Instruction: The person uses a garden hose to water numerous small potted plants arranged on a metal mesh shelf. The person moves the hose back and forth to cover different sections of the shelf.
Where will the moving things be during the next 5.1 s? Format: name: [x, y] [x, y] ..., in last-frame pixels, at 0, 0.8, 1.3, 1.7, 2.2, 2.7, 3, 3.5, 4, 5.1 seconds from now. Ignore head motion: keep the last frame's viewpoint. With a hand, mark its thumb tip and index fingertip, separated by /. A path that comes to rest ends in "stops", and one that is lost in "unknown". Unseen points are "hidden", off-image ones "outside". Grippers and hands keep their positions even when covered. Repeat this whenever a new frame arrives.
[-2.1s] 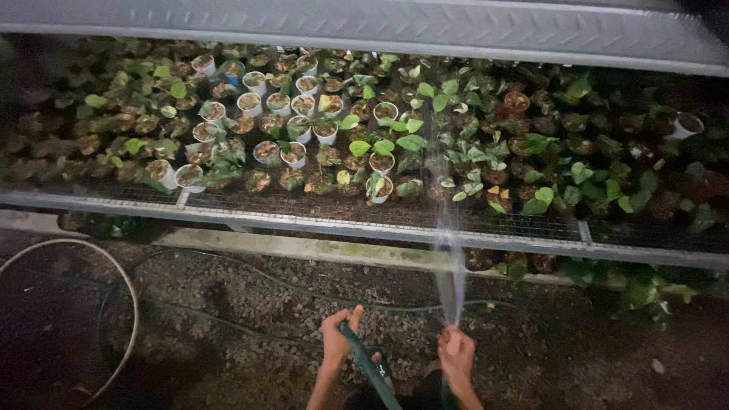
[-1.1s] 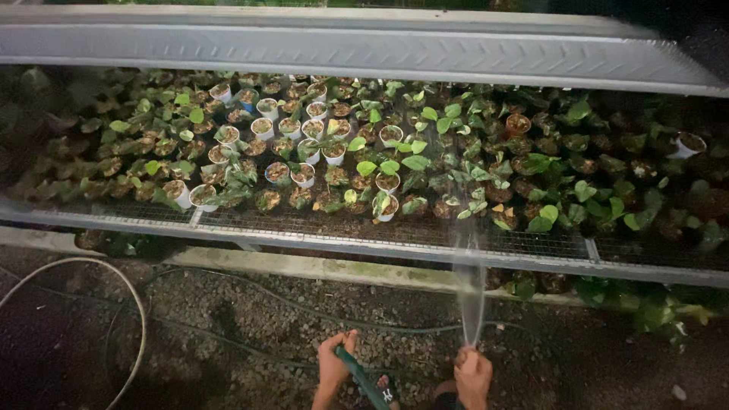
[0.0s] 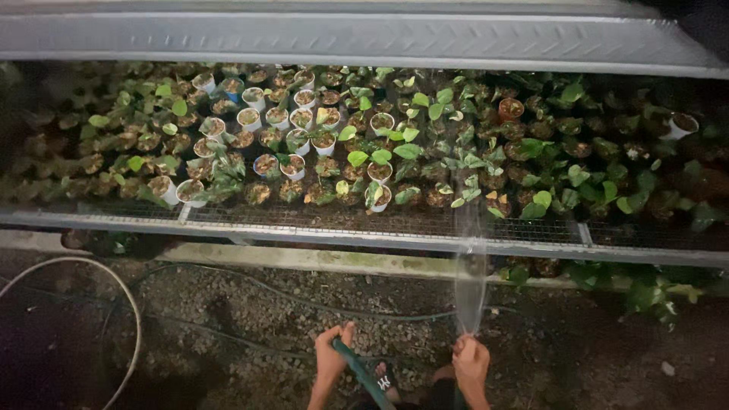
right hand: [460, 332]/[459, 331] [465, 321]/[467, 339] [449, 320]/[442, 333] [480, 326]/[473, 341] [442, 324]/[439, 343] [444, 322]/[444, 345] [448, 325]/[442, 342] [433, 322]/[432, 338] [478, 328]/[471, 344] [449, 318]/[443, 333]

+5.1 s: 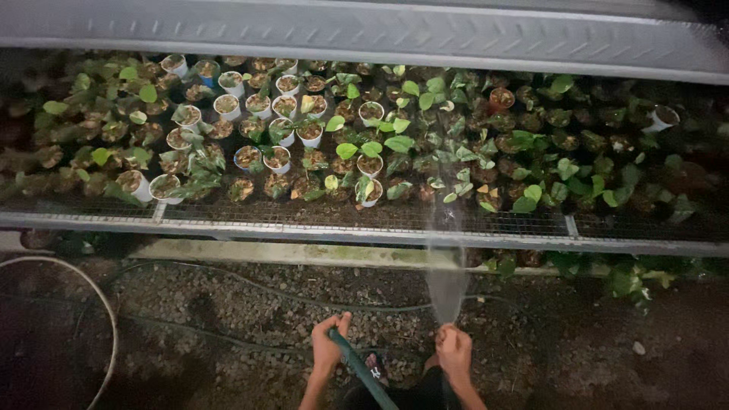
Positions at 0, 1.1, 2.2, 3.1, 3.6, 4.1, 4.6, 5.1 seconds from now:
green garden hose: [358, 364] [368, 364] [366, 362] [369, 363] [363, 368] [375, 358] [364, 363] [373, 363]
left hand: [349, 309]/[340, 329] [362, 308]/[351, 329] [361, 309]/[353, 328] [365, 307]/[349, 328] [357, 316]/[345, 338] [374, 307]/[357, 329] [359, 311]/[344, 333] [368, 308]/[355, 329]
right hand: [442, 315]/[436, 330] [447, 328]/[448, 338] [436, 326]/[430, 344] [461, 333]/[451, 346] [443, 326]/[435, 347] [463, 335]/[453, 350] [452, 325]/[443, 346] [489, 342]/[478, 346]

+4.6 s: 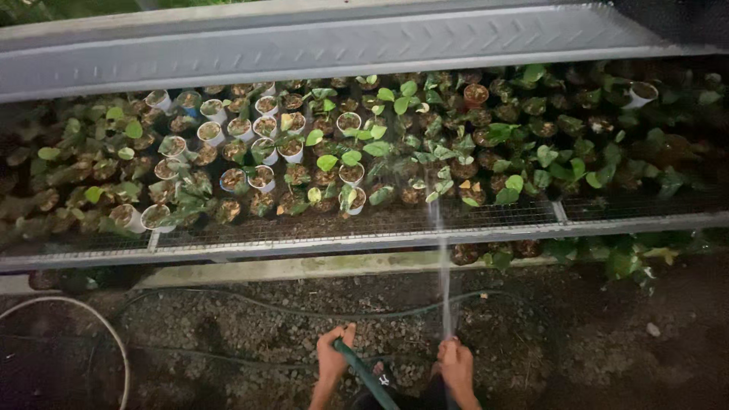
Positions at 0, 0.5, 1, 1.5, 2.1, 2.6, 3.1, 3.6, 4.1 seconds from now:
green garden hose: [362, 371] [371, 370] [364, 374] [371, 375] [372, 379] [374, 380] [377, 378] [383, 375] [372, 376]
left hand: [353, 320]/[340, 343] [362, 315]/[350, 338] [356, 320]/[347, 341] [362, 318]/[352, 339] [362, 323]/[351, 346] [364, 323]/[353, 344] [367, 324]/[356, 345] [374, 320]/[364, 340] [364, 322]/[352, 345]
right hand: [447, 324]/[440, 346] [486, 338]/[475, 343] [442, 330]/[442, 351] [453, 337]/[444, 356] [441, 340]/[437, 363] [445, 343]/[439, 366] [450, 349]/[448, 373] [486, 353]/[478, 366] [468, 337]/[462, 361]

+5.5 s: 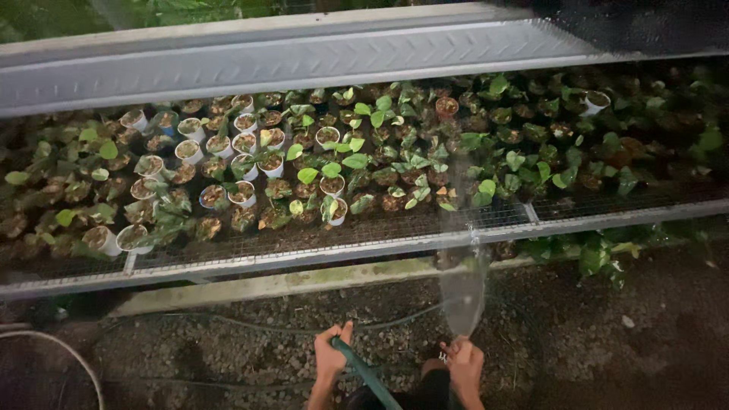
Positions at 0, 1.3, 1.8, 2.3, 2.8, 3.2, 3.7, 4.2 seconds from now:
green garden hose: [363, 370] [354, 374] [353, 377] [354, 379] [365, 378] [369, 381] [357, 386] [360, 382]
left hand: [352, 317]/[343, 340] [344, 320]/[333, 343] [343, 323]/[333, 348] [345, 323]/[334, 346] [358, 322]/[347, 347] [360, 324]/[348, 348] [346, 331]/[337, 356] [351, 324]/[341, 348]
right hand: [462, 324]/[457, 342] [438, 325]/[433, 346] [433, 320]/[435, 342] [446, 329]/[445, 345] [483, 343]/[478, 358] [473, 343]/[464, 359] [455, 333]/[445, 349] [459, 335]/[453, 353]

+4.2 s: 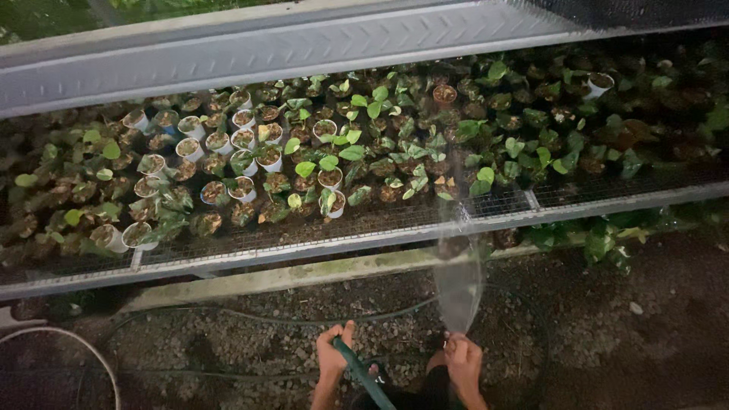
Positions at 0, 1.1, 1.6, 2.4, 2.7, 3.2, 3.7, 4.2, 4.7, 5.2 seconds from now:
green garden hose: [361, 371] [366, 375] [357, 373] outside outside outside outside [372, 390] [349, 392] [323, 376]
left hand: [351, 315]/[342, 338] [356, 319]/[346, 341] [342, 321]/[336, 345] [331, 340]/[322, 366] [340, 332]/[324, 355] [344, 332]/[328, 354] [333, 336]/[327, 361] [331, 329]/[324, 355] [289, 355]/[293, 380] [253, 370]/[271, 392]
right hand: [458, 324]/[453, 342] [440, 333]/[433, 348] [423, 320]/[422, 336] [404, 351]/[405, 365] [433, 346]/[427, 363] [430, 350]/[423, 366] [429, 341]/[424, 361] [469, 319]/[458, 335] [370, 295]/[377, 314] [321, 266]/[334, 283]

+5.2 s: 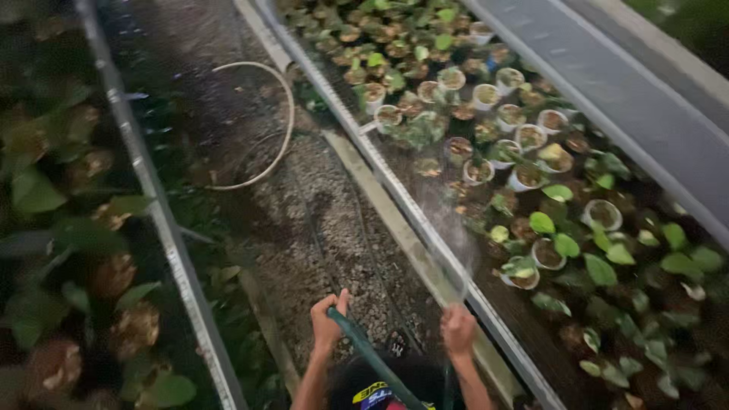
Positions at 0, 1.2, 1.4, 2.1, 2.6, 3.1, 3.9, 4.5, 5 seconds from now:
green garden hose: [368, 354] [278, 280] [288, 261] [304, 207] [277, 201] [305, 223] [298, 226] [290, 235] [286, 227]
left hand: [345, 287]/[336, 312] [276, 223]/[268, 244] [298, 205]/[285, 222] [329, 172]/[309, 176] [313, 178]/[292, 180] [340, 191]/[319, 193] [331, 194]/[310, 202] [321, 202]/[302, 207] [321, 189]/[302, 197]
right hand: [458, 296]/[449, 318] [402, 277]/[388, 288] [411, 281]/[395, 290] [397, 254]/[380, 263] [350, 269]/[333, 272] [384, 276]/[366, 282] [371, 254]/[357, 262] [376, 286]/[362, 286] [371, 257]/[357, 264]

